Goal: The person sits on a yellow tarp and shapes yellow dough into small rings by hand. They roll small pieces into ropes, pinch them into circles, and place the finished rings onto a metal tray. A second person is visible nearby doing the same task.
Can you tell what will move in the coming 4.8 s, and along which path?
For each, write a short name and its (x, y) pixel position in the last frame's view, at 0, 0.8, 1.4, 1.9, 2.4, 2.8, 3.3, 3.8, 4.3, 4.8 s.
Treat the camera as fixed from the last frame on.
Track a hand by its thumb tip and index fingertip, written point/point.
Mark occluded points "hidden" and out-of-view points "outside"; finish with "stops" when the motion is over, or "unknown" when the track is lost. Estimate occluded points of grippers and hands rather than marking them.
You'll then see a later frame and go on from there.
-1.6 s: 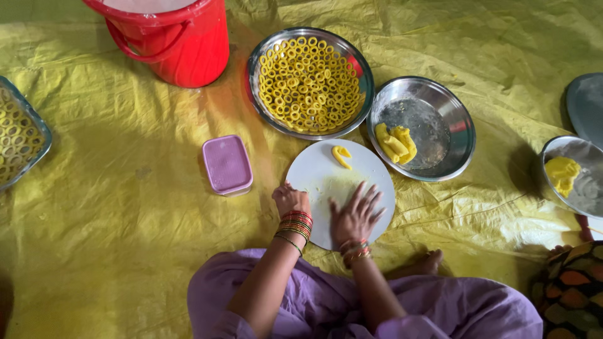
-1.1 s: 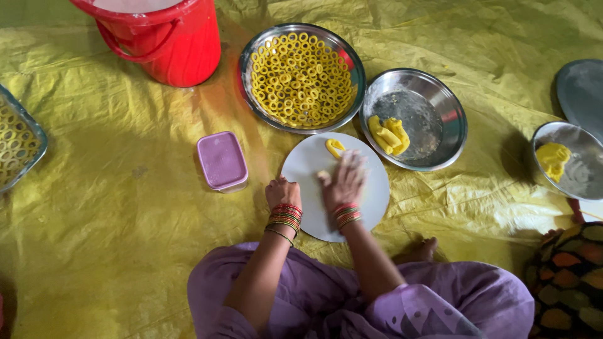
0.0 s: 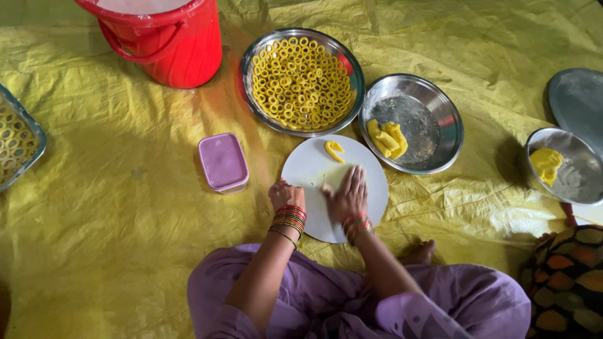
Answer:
right hand: (322, 184)/(355, 165) (303, 173)/(305, 150) (361, 215)/(355, 188) (311, 196)/(311, 166) (319, 210)/(348, 190) (325, 175)/(354, 161) (314, 192)/(331, 171) (315, 197)/(338, 177) (309, 211)/(321, 183) (285, 154)/(289, 125)

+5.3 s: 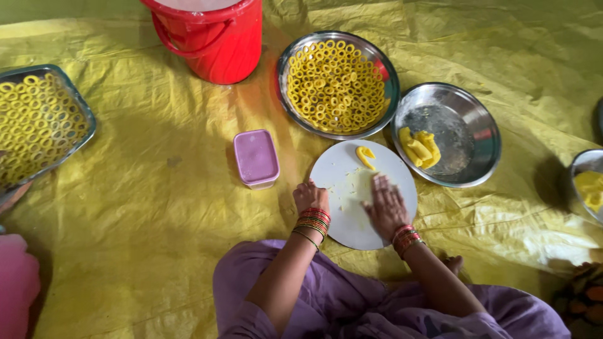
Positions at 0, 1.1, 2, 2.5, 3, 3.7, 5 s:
left hand: (318, 200)/(317, 198) (316, 195)/(316, 194) (376, 235)/(368, 226) (367, 176)/(339, 155) (357, 237)/(339, 207) outside (319, 195)/(311, 192)
right hand: (362, 201)/(375, 175) (374, 190)/(385, 180) (418, 219)/(377, 202) (462, 246)/(395, 227) (384, 241)/(389, 226) (439, 202)/(439, 191) (337, 227)/(340, 191)

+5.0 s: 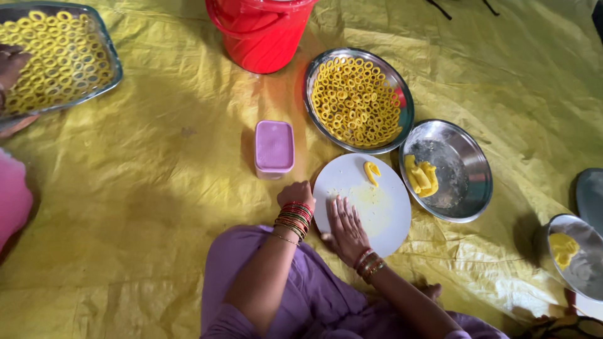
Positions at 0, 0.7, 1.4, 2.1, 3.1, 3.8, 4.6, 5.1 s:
left hand: (313, 199)/(306, 194) (314, 200)/(311, 193) (317, 206)/(314, 198) (321, 199)/(315, 181) (315, 204)/(313, 181) (314, 198)/(306, 176) (317, 191)/(317, 185) (317, 184)/(316, 184)
right hand: (322, 234)/(334, 200) (331, 227)/(339, 190) (322, 215)/(349, 192) (332, 195)/(366, 189) (390, 182)/(427, 184) (394, 192)/(426, 185) (361, 200)/(399, 200) (321, 195)/(354, 175)

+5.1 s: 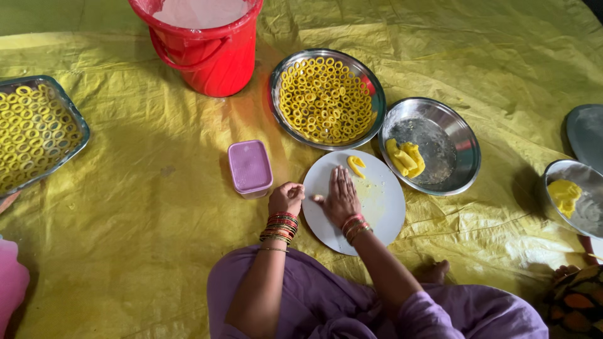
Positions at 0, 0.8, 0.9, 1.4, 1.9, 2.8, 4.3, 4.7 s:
left hand: (303, 189)/(302, 189) (312, 208)/(299, 192) (310, 208)/(298, 190) (311, 206)/(299, 190) (311, 206)/(297, 190) (307, 208)/(291, 195) (349, 212)/(347, 216) (347, 213)/(345, 211)
right hand: (309, 198)/(336, 169) (314, 216)/(338, 183) (309, 200)/(329, 168) (328, 233)/(358, 207) (345, 189)/(379, 176) (366, 207)/(362, 218) (369, 206)/(360, 210) (365, 218)/(361, 203)

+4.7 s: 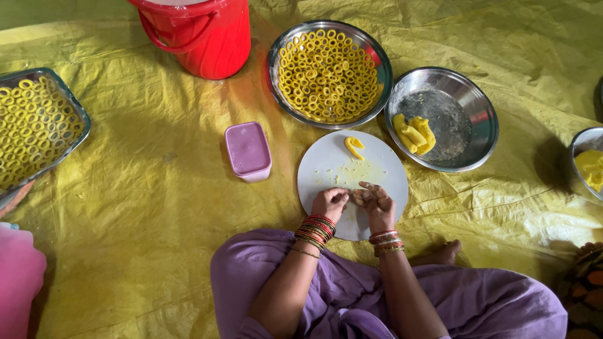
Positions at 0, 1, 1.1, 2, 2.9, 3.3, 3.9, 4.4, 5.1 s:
small bit of yellow dough: (351, 193) (356, 195) (356, 195) (338, 185) (284, 165) (293, 171) (299, 173) (294, 171) (295, 178)
left hand: (348, 195)/(347, 193) (349, 199)/(353, 196) (349, 198)/(353, 194) (339, 189)/(339, 183) (292, 166)/(281, 156) (301, 166)/(295, 155) (307, 167)/(303, 157) (303, 167)/(299, 157) (304, 172)/(299, 161)
right hand: (367, 199)/(363, 184) (363, 191)/(362, 190) (364, 192)/(362, 188) (367, 193)/(361, 186) (298, 165)/(306, 133) (327, 214)/(337, 175) (321, 205)/(320, 166) (324, 199)/(327, 160) (316, 210)/(335, 177)

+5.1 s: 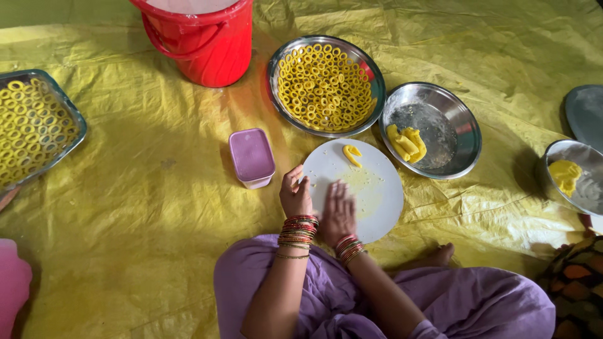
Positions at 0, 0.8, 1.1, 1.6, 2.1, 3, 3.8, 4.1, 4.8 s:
right hand: (316, 214)/(334, 182) (333, 202)/(364, 178) (333, 193)/(366, 172) (310, 222)/(309, 185) (345, 196)/(379, 180) (338, 183)/(374, 167) (350, 180)/(386, 166) (325, 226)/(350, 192) (319, 227)/(341, 192)

